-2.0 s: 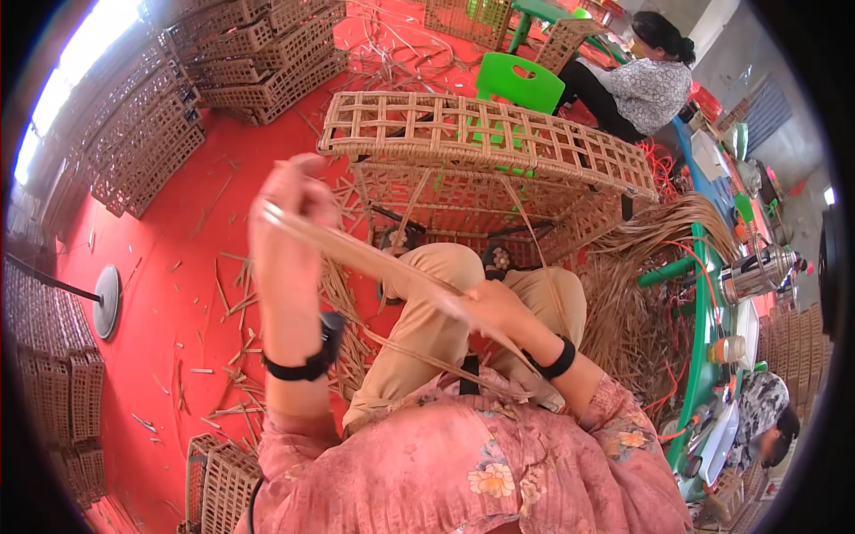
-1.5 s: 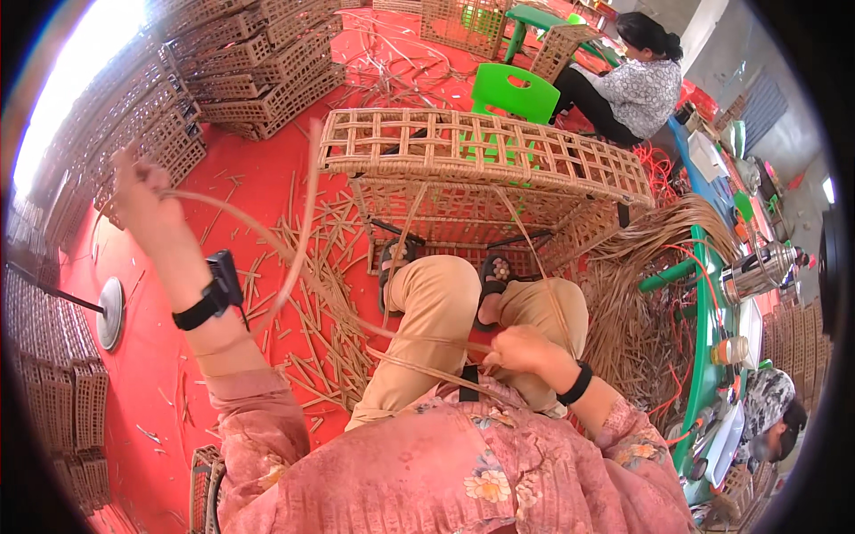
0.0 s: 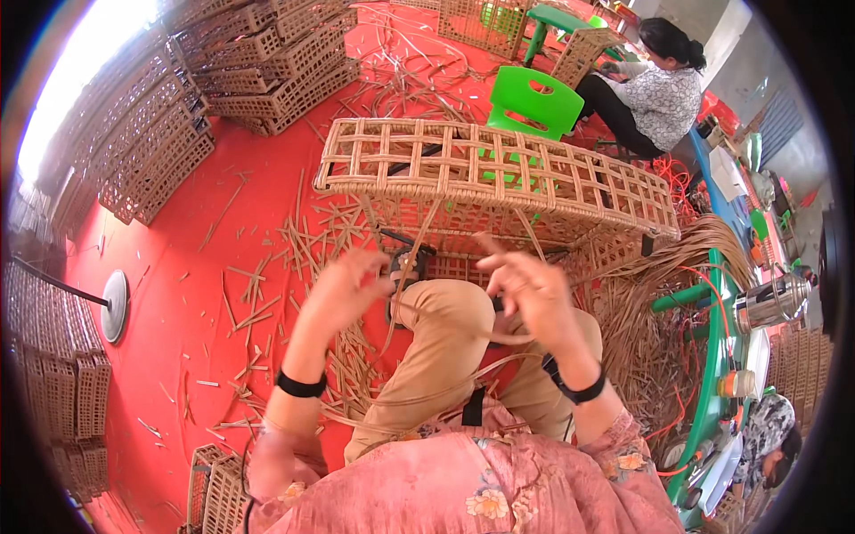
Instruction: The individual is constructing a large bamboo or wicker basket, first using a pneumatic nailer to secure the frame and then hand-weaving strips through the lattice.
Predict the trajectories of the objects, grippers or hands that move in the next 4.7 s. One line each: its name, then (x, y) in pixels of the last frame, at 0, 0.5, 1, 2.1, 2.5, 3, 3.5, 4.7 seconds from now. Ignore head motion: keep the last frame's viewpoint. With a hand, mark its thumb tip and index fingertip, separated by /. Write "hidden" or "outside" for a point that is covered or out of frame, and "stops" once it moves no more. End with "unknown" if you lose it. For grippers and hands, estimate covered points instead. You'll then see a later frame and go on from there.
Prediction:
large woven lattice basket: (494, 198) (494, 192) (489, 195) (493, 234) (497, 239) (502, 239) (502, 238) (499, 226)
long tan wicker strip: (461, 327) (451, 285) (450, 279) hidden hidden hidden hidden (487, 168)
left hand: (389, 282)/(383, 256) (468, 124)/(465, 129) (483, 136)/(465, 142) (486, 165)/(480, 176) (490, 171)/(486, 177) (480, 167)/(483, 166) (478, 164)/(487, 166) (489, 160)/(491, 163)
right hand: (507, 269)/(490, 266) (485, 185)/(476, 188) (475, 173)/(465, 182) (493, 191)/(473, 191) (495, 195)/(474, 195) (497, 190)/(476, 191) (499, 193)/(478, 192) (502, 182)/(481, 179)

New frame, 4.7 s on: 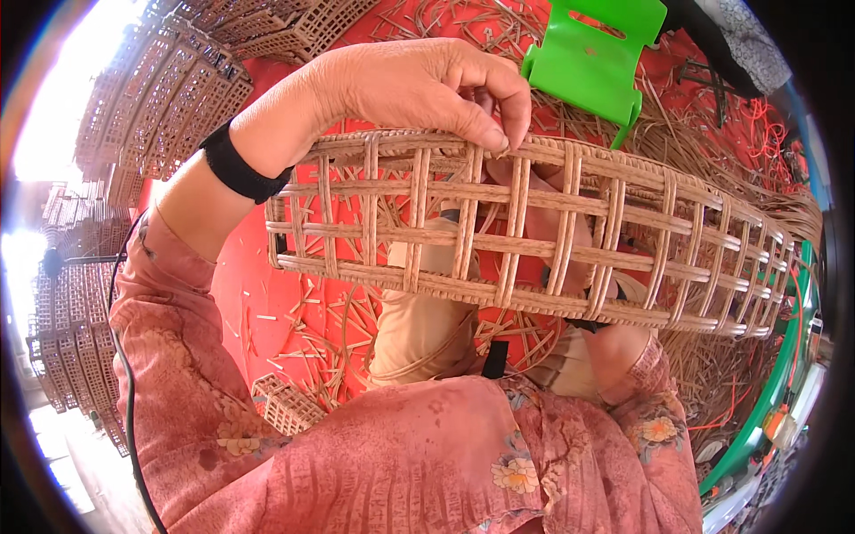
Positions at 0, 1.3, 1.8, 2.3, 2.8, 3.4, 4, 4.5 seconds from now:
large woven lattice basket: (528, 230) (529, 224) (527, 228) (526, 234) (524, 229) (529, 204) (530, 176) (527, 172)
long tan wicker strip: (500, 151) (496, 123) (496, 130) (507, 244) (508, 336) (497, 334) (413, 389) (421, 382)
left hand: (495, 147)/(504, 146) (493, 115)/(489, 114) (505, 129)/(502, 130) (515, 139)/(541, 131) (530, 138)/(499, 116) (392, 153)/(389, 91) (377, 123)/(361, 74) (382, 109)/(366, 65)
right hand: (529, 173)/(497, 162) (527, 176)/(496, 157) (533, 168)/(501, 151) (534, 173)/(503, 152) (536, 177)/(506, 150) (538, 161)/(510, 131) (529, 111)/(479, 101) (549, 100)/(509, 92)

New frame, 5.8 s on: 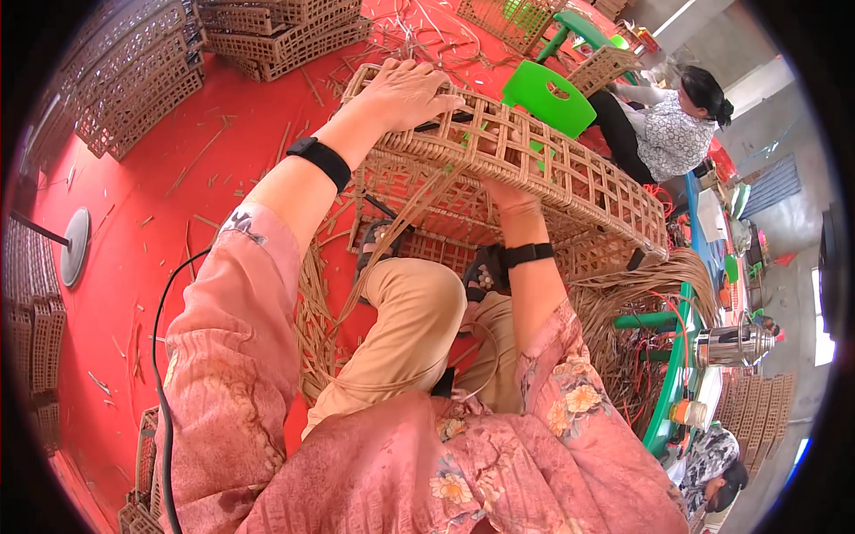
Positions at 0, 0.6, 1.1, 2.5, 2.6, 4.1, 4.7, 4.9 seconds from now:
large woven lattice basket: (505, 176) (505, 175) (496, 204) (501, 184) (502, 181) (497, 180) (498, 196) (515, 196)
long tan wicker strip: (401, 224) (410, 238) (424, 217) (403, 255) (426, 235) (453, 181) (419, 239) (392, 238)
left hand: (458, 104)/(441, 77) (460, 102)/(444, 73) (426, 242)/(420, 234) (349, 260)/(351, 252) (402, 211)/(405, 202) (482, 179)/(489, 193) (377, 305)/(381, 317) (356, 295)/(363, 312)
right hand: (523, 136)/(508, 121) (432, 252)/(441, 254) (378, 270)/(376, 264) (521, 122)/(530, 125) (523, 122)/(530, 125) (528, 119)/(532, 126) (529, 120)/(533, 126) (538, 114)/(537, 115)

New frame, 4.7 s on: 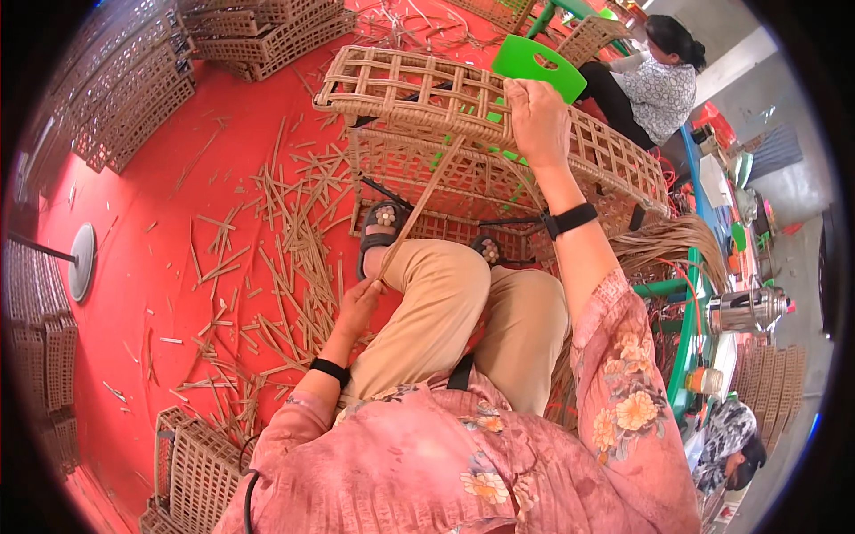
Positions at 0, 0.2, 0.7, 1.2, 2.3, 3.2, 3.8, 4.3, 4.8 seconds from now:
long tan wicker strip: (417, 214) (391, 214) (388, 221) (391, 203) hidden hidden hidden hidden hidden
long tan wicker strip: (537, 210) (537, 210) (548, 244) (553, 262) (616, 297) (633, 347) (642, 352) (555, 330) (626, 291)
left hand: (380, 282)/(384, 294) (357, 273)/(365, 289) (331, 296)/(337, 318) (346, 278)/(346, 286) (471, 203)/(453, 193) (581, 343)/(588, 319) (629, 330)/(636, 325) (591, 231)/(605, 243) (553, 419)/(546, 414)
right hand: (510, 81)/(516, 88) (517, 75)/(519, 79) (556, 73)/(531, 70) (545, 240)/(536, 233) (589, 318)/(587, 311) (618, 367)/(626, 326) (624, 388)/(597, 383) (531, 414)/(524, 409) (655, 311)/(638, 294)

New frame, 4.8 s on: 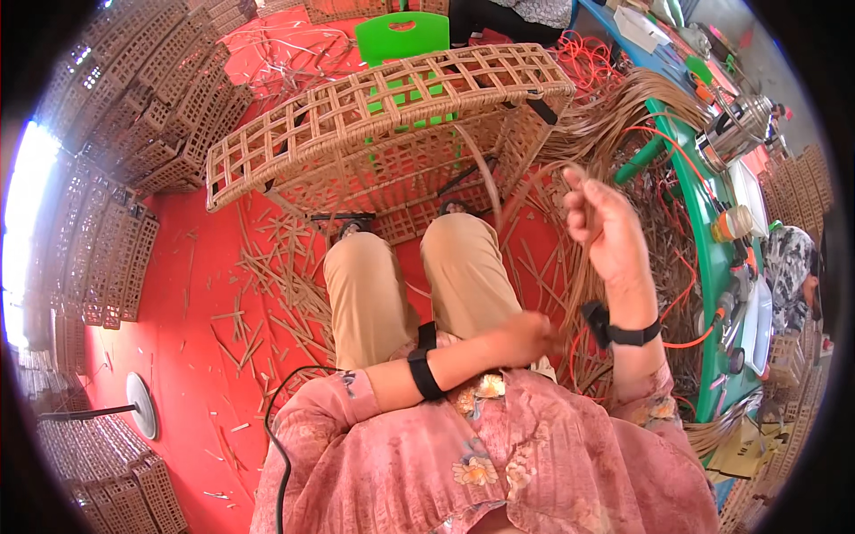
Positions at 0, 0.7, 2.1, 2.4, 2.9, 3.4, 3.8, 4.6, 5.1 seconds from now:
large woven lattice basket: (394, 140) (394, 140) (394, 140) (394, 140) (394, 140) (404, 134) (417, 180) (472, 280) (476, 283)
long tan wicker strip: (534, 180) (489, 243) (596, 239) (634, 199) (476, 178) (460, 148) hidden hidden hidden
left hand: (560, 345)/(555, 342) (411, 160)/(437, 153) (539, 377)/(530, 371) (533, 372)/(523, 365) (381, 81)/(386, 80) (418, 68)/(419, 61) (444, 113)/(449, 105) (503, 199)/(498, 200) (499, 203)/(484, 199)
right hand: (594, 181)/(568, 175) (557, 315)/(545, 314) (616, 67)/(594, 58) (674, 13)/outside (511, 201)/(500, 203) (474, 153)/(462, 152) (477, 159)/(467, 161) (534, 241)/(506, 219) (507, 228)/(500, 217)

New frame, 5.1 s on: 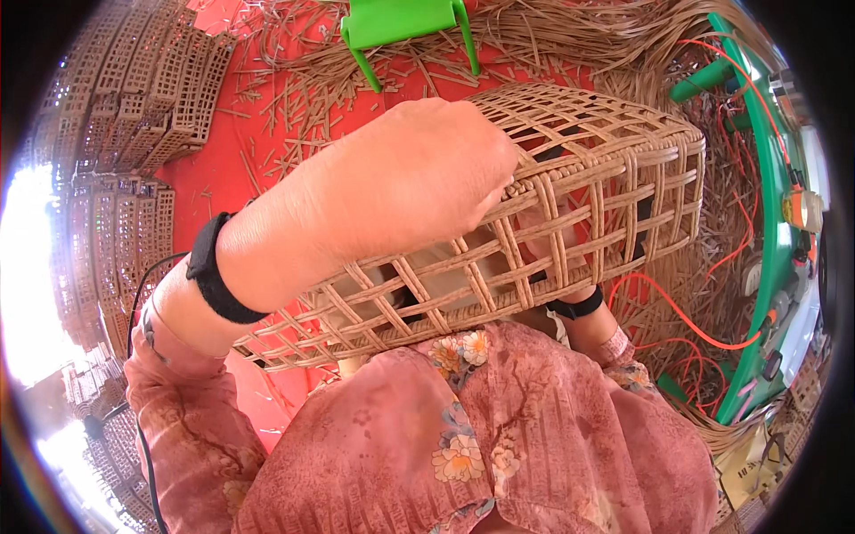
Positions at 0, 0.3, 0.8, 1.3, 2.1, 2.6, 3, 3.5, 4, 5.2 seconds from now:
large woven lattice basket: (494, 230) (498, 231) (496, 226) (494, 224) (488, 224) (470, 224) (456, 210) (444, 197) (447, 205) (469, 215)
left hand: (490, 183)/(467, 174) (488, 194)/(478, 182) (482, 183)/(480, 168) (485, 176)/(485, 161) (487, 176)/(484, 160) (480, 172)/(486, 155) (476, 163)/(491, 154) (459, 148)/(466, 148) (464, 152)/(464, 154) (482, 162)/(472, 152)
right hand: (519, 191)/(510, 172) (532, 198)/(517, 180) (533, 202)/(516, 179) (535, 213)/(519, 170) (535, 188)/(515, 158) (531, 204)/(512, 154) (519, 210)/(488, 158) (503, 198)/(473, 173) (498, 205)/(480, 173) (509, 192)/(493, 150)

